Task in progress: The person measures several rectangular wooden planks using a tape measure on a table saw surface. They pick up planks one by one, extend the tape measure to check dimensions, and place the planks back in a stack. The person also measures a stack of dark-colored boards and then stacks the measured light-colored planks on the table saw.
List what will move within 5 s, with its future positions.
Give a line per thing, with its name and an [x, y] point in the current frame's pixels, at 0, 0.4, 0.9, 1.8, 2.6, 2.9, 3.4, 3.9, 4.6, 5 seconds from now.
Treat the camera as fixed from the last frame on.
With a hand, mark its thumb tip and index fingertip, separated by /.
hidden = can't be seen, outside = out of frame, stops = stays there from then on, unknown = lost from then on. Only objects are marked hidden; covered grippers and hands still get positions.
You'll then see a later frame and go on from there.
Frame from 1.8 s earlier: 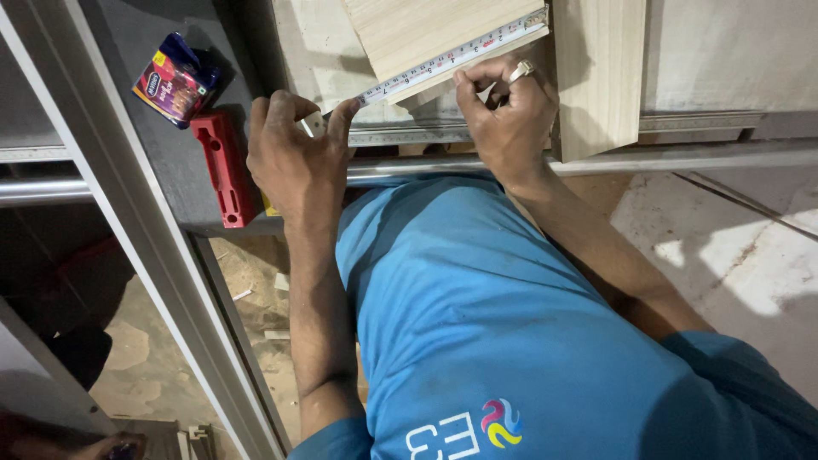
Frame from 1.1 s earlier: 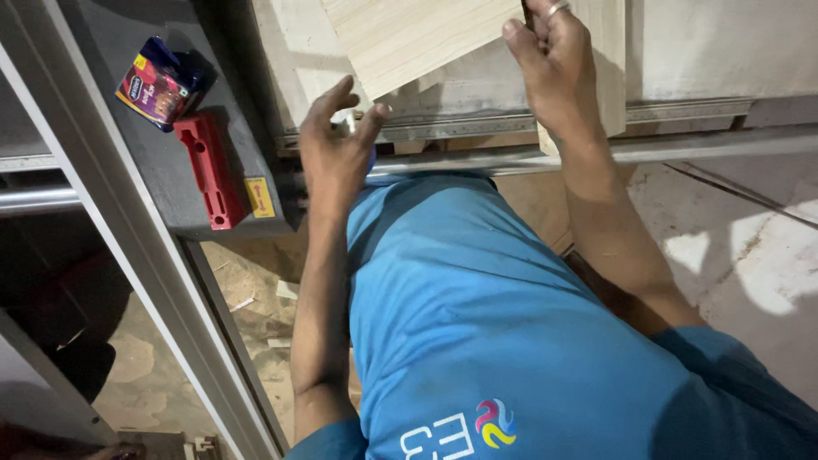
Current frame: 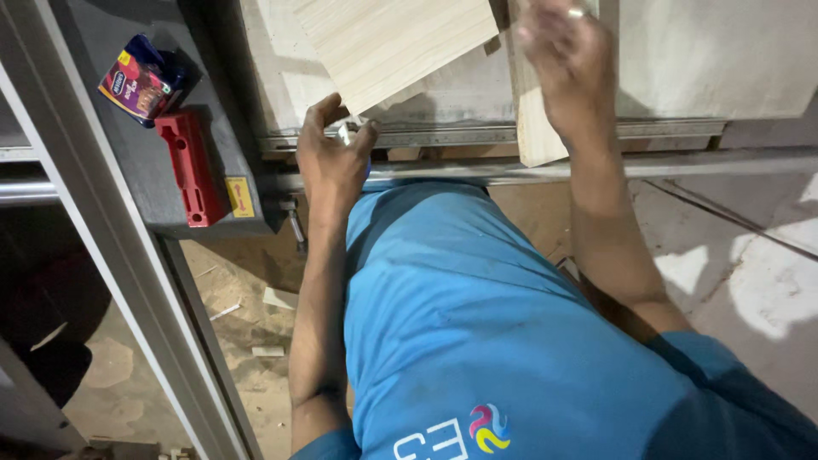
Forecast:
blue and white tape measure: [351, 139] [413, 173] [433, 145] hidden [427, 169] [365, 163] [346, 131] [335, 124] [335, 134] [320, 141]
bunch of light wooden planks: [394, 38] [394, 38] [394, 38] [394, 38] [394, 38] [394, 38] outside outside outside outside
narrow light wooden plank: [550, 83] [551, 51] outside outside outside outside [552, 32] stops
left hand: [372, 125]/[339, 102] [432, 159]/[422, 158] [444, 140]/[441, 134] [444, 137]/[433, 135] [448, 168]/[432, 162] [390, 148]/[379, 141] [367, 121]/[320, 75] [346, 105]/[335, 85] [328, 94]/[328, 83] [310, 97]/[330, 106]
right hand: [523, 42]/[538, 2] [505, 121]/[584, 32] [504, 101]/[564, 36] [489, 89]/[519, 27] [496, 90]/[556, 22] [504, 72]/[559, 24] [489, 66]/[483, 14] [479, 38]/[482, 22] [506, 33]/[498, 18] [477, 71]/[473, 33]

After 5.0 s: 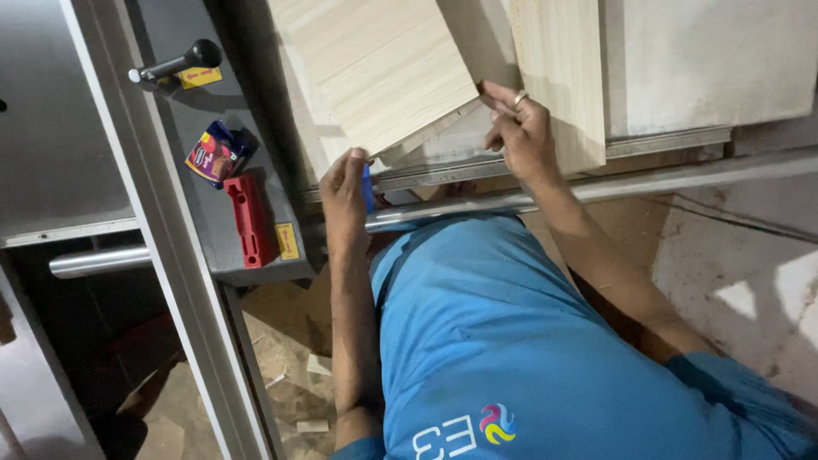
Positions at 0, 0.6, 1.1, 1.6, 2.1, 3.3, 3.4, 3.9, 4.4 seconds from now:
blue and white tape measure: [364, 188] [345, 222] [379, 212] [380, 234] [387, 252] [231, 325] [184, 346] [189, 368] [197, 365]
bunch of light wooden planks: [377, 64] [359, 78] [351, 79] [353, 87] [366, 107] [169, 134] [96, 160] outside outside
left hand: [355, 151]/[372, 158] [323, 189]/[339, 194] [355, 178]/[375, 174] [363, 202]/[380, 202] [379, 221]/[394, 225] [208, 299]/[232, 293] [156, 331]/[173, 309] [177, 356]/[186, 348] [183, 353]/[188, 345]
right hand: [495, 115]/[487, 87] [467, 160]/[462, 150] [455, 162]/[446, 147] [448, 162]/[441, 170] [438, 179]/[436, 185] [261, 235]/[252, 192] [170, 247]/[168, 206] outside [53, 384]/[95, 371]

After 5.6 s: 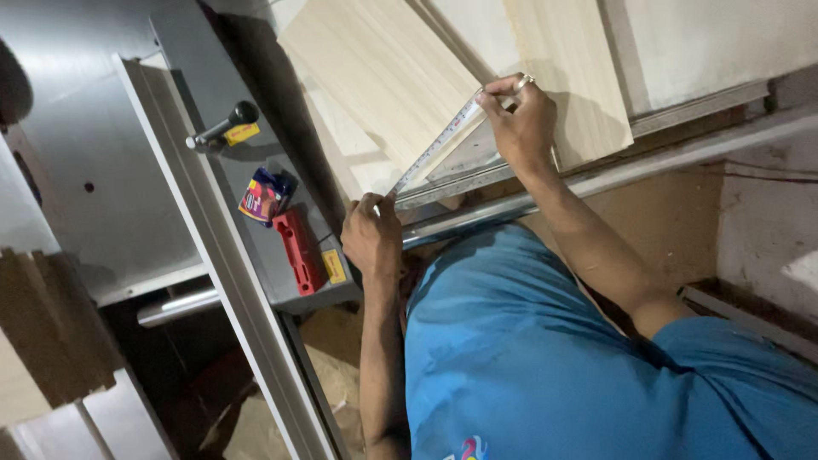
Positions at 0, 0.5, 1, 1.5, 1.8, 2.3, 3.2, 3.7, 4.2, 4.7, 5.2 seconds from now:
blue and white tape measure: [380, 212] [380, 213] [378, 203] [403, 182] [408, 184] [386, 195] [395, 218] [342, 221] [102, 77] outside outside
narrow light wooden plank: [573, 70] [573, 70] [573, 70] [573, 70] [565, 37] [451, 34] [416, 83] [407, 87] [376, 101] stops
wide light wooden plank: [383, 83] [392, 94] [392, 81] [408, 57] [324, 86] [324, 86] [324, 86] [324, 86] [324, 86] hidden hidden
left hand: [389, 194]/[382, 204] [387, 195]/[383, 201] [392, 184]/[388, 191] [421, 165]/[413, 178] [427, 167]/[418, 181] [377, 161]/[386, 174] [391, 184]/[397, 204] [325, 191]/[341, 190] [87, 36]/[97, 40] outside outside
right hand: [482, 97]/[491, 91] [487, 102]/[491, 96] [490, 103]/[493, 89] [487, 128]/[500, 101] [530, 108]/[580, 43] [460, 114]/[482, 31] [419, 105]/[438, 47] [406, 96]/[409, 57] outside outside outside

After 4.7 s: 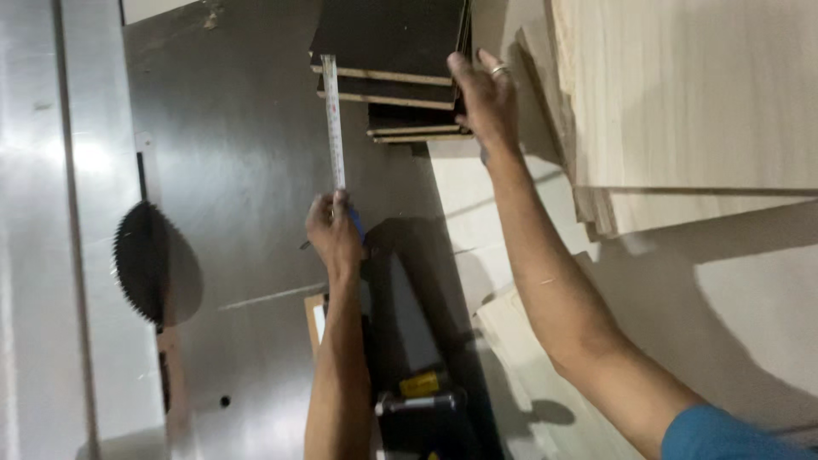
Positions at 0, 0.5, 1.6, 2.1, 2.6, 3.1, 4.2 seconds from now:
blue and white tape measure: [350, 224] [346, 220] [346, 113] [334, 118] [358, 145] [316, 156] [218, 255]
dark laminated board: [390, 32] [401, 28] [457, 54] [448, 54] [453, 44] [372, 47] [293, 108]
dark laminated board: [390, 89] [390, 89] [458, 114] [462, 112] [461, 111] [471, 53] [442, 75]
left hand: [337, 189]/[346, 200] [344, 190]/[346, 203] [371, 101]/[364, 103] [352, 108]/[351, 108] [369, 103]/[365, 116] [310, 116]/[317, 124] [229, 217]/[222, 222]
right hand: [459, 65]/[484, 58] [449, 71]/[481, 44] [530, 64]/[533, 54] [534, 56]/[532, 47] [525, 60]/[534, 45] [461, 77]/[467, 63] [503, 71]/[522, 52]

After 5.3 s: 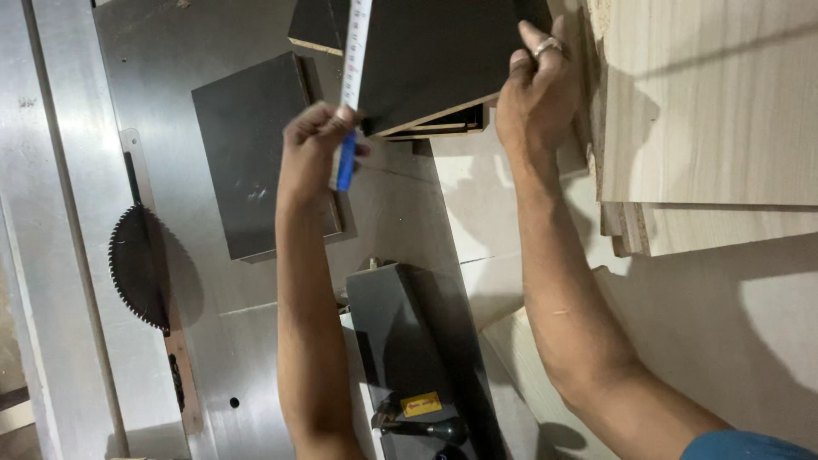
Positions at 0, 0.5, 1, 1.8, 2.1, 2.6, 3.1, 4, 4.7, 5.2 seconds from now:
blue and white tape measure: [343, 162] [251, 259] [231, 293] [326, 144] [317, 128] [322, 202] [185, 304] [277, 244] [294, 217] [297, 215]
dark laminated board: [432, 57] [290, 118] [252, 167] [252, 167] [252, 167] [252, 167] hidden hidden hidden hidden
dark laminated board: hidden [457, 56] [452, 53] [451, 66] [448, 70] [377, 86] [224, 175] [231, 227] stops
dark laminated board: [314, 23] [314, 23] [314, 23] [314, 23] [314, 23] [314, 23] [314, 23] [402, 56] [417, 90] [426, 112]
left hand: [346, 108]/[358, 118] [230, 221]/[244, 211] [218, 257]/[224, 253] [342, 105]/[332, 107] [341, 103]/[331, 106] [306, 149]/[321, 157] [160, 263]/[175, 267] [250, 208]/[258, 218] [296, 199]/[294, 207] [299, 194]/[298, 206]
right hand: [525, 51]/[524, 27] [521, 54]/[552, 20] [538, 57]/[544, 20] [541, 64]/[542, 28] [541, 65]/[541, 30] [464, 74]/[466, 36] [311, 194]/[320, 158] [456, 72]/[472, 67] [463, 145]/[498, 62] [461, 120]/[480, 84]

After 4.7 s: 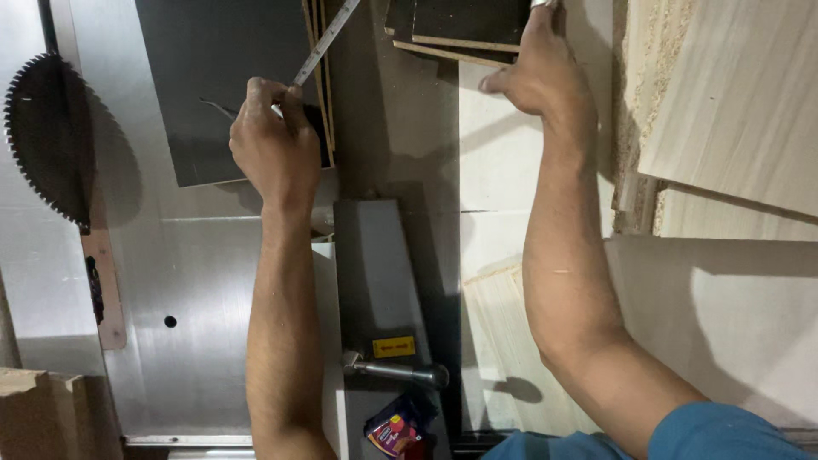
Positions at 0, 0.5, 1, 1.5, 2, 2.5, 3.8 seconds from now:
blue and white tape measure: [280, 115] [286, 112] [286, 111] [283, 117] [385, 71] [398, 76] [504, 425]
narrow light wooden plank: [543, 358] [543, 358] [543, 358] [543, 358] [543, 358] [543, 358] [582, 357]
dark laminated board: outside [465, 26] [467, 26] [460, 19] outside outside [557, 295]
left hand: [286, 92]/[283, 102] [292, 87]/[288, 102] [295, 87]/[290, 103] [284, 89]/[288, 101] outside [406, 2]/outside [517, 445]/[442, 397]
right hand: [484, 81]/outside [489, 51]/[520, 14] [491, 45]/[516, 18] [489, 32]/[530, 2] outside [509, 11]/outside [543, 369]/[615, 307]

